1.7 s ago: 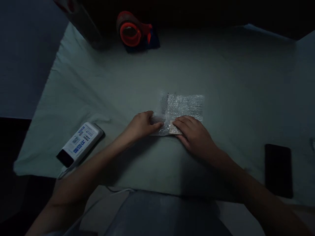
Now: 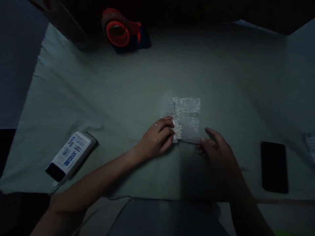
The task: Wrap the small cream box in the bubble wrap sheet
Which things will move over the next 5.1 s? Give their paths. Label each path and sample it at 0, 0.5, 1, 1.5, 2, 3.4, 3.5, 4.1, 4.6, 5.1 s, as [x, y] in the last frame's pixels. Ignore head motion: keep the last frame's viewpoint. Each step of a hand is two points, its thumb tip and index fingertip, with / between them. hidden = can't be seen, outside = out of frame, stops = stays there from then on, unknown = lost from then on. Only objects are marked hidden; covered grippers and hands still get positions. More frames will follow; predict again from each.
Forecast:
clear bubble wrap sheet: [181, 119] [179, 118] [172, 114] [171, 116] [172, 121] [173, 114] [173, 112] [172, 118] [172, 116] [171, 114]
small cream box: [177, 132] [177, 132] hidden hidden hidden hidden hidden hidden hidden [173, 122]
left hand: [172, 137]/[175, 137] [172, 139]/[175, 137] [175, 140]/[176, 137] [169, 140]/[173, 135] [178, 116]/[173, 119] [169, 132]/[179, 125] [172, 137]/[182, 129] [173, 128]/[179, 119] [172, 119]/[179, 113] [171, 118]/[173, 112]
right hand: [201, 138]/[205, 129] [189, 133]/[192, 124] [178, 136]/[174, 126] [173, 146]/[169, 129] [175, 146]/[167, 137] [175, 144]/[169, 138] [175, 144]/[169, 138] [175, 138]/[169, 136] [176, 134]/[168, 130] [169, 129]/[168, 112]

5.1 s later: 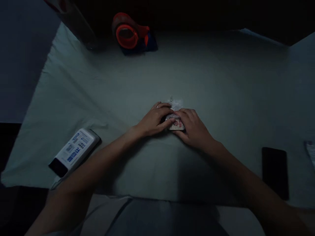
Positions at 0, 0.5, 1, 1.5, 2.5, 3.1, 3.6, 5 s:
clear bubble wrap sheet: [175, 115] [176, 115] [174, 113] [173, 115] [175, 138] [171, 147] [171, 151] [174, 137]
small cream box: [176, 124] [177, 118] [174, 114] [173, 115] [173, 138] [171, 147] [172, 151] [173, 139]
left hand: [175, 120]/[176, 114] [177, 131]/[176, 111] [172, 112]/[170, 108] [171, 102]/[172, 103] [175, 151]/[172, 124] [167, 157]/[174, 136] [175, 164]/[178, 143] [153, 149]/[154, 129]
right hand: [171, 130]/[171, 114] [175, 125]/[173, 107] [174, 121]/[172, 107] [176, 121]/[174, 109] [185, 149]/[183, 143] [184, 148]/[176, 145] [181, 149]/[178, 150] [197, 150]/[196, 133]

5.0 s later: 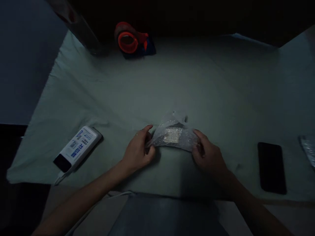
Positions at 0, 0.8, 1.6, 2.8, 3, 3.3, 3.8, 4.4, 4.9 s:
clear bubble wrap sheet: [173, 133] [173, 127] [171, 137] [170, 133] [170, 131] [171, 130] [171, 132] [171, 130] [170, 124]
small cream box: [172, 136] [172, 136] [172, 136] [211, 136] [202, 136] [171, 137] stops
left hand: [153, 145]/[153, 126] [150, 122]/[157, 113] [161, 170]/[158, 172] [180, 172]/[189, 166] [180, 171]/[188, 165] [180, 171]/[189, 164] [169, 167]/[175, 161] [170, 166]/[170, 164] [167, 146]/[167, 145]
right hand: [195, 145]/[193, 129] [194, 124]/[190, 112] [183, 164]/[187, 170] [214, 142]/[217, 133] [204, 145]/[207, 138] [175, 143]/[173, 140] [173, 143]/[172, 138] [176, 143]/[172, 129] [184, 149]/[184, 150]

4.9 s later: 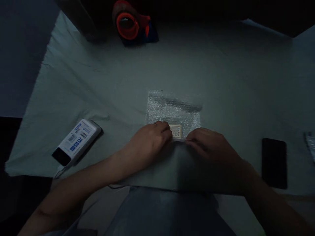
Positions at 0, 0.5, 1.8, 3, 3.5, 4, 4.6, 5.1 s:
clear bubble wrap sheet: [174, 118] [176, 116] [174, 115] [176, 116] [183, 115] [185, 118] [184, 117] [174, 113]
left hand: [171, 141]/[170, 140] [170, 124]/[167, 123] [153, 117]/[152, 115] [158, 129]/[151, 132] [171, 125]/[172, 134] [172, 135]/[175, 134] [174, 136]/[177, 133] [175, 136]/[178, 131]
right hand: [188, 144]/[188, 145] [185, 126]/[185, 131] [175, 138]/[166, 131] [176, 137]/[167, 130] [179, 141]/[171, 136] [198, 141]/[194, 135] [191, 133]/[192, 130] [180, 134]/[175, 128]

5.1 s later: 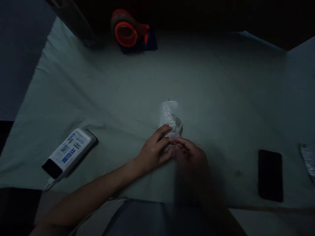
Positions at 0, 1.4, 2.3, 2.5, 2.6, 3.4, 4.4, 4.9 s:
clear bubble wrap sheet: [171, 125] [170, 130] [170, 127] [169, 126] [170, 126] [170, 121] [171, 113] [175, 109]
small cream box: hidden hidden hidden hidden hidden [171, 132] [171, 113] [175, 109]
left hand: [171, 148]/[174, 143] [167, 151]/[173, 147] [168, 149]/[172, 141] [169, 144]/[172, 131] [169, 140]/[173, 126] [170, 143]/[171, 123] [169, 122]/[172, 106] [168, 115]/[175, 101]
right hand: [176, 147]/[172, 139] [169, 112]/[170, 119] [176, 149]/[169, 138] [177, 146]/[171, 135] [177, 145]/[171, 134] [172, 131]/[171, 123] [173, 122]/[173, 107] [174, 113]/[173, 99]

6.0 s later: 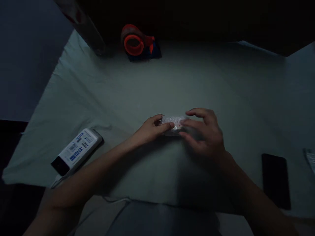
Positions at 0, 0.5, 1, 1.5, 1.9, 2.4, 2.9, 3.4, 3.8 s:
clear bubble wrap sheet: [173, 125] [173, 133] [172, 135] [177, 133] [174, 130] [173, 128] [175, 134] [171, 142] [169, 141]
small cream box: [174, 126] [174, 133] [173, 135] [175, 136] [171, 138] [170, 143] stops
left hand: [173, 123]/[169, 126] [177, 139]/[174, 136] [175, 139]/[170, 141] [167, 141]/[172, 125] [175, 138]/[169, 111] [167, 147]/[167, 134] [152, 147]/[163, 135] [157, 162]/[155, 155] [173, 176]/[184, 168]
right hand: [182, 130]/[181, 123] [182, 137]/[176, 133] [180, 134]/[179, 133] [189, 120]/[188, 122] [198, 108]/[193, 104] [182, 140]/[181, 132] [199, 145]/[190, 134] [190, 159]/[192, 155] [190, 159]/[185, 145]

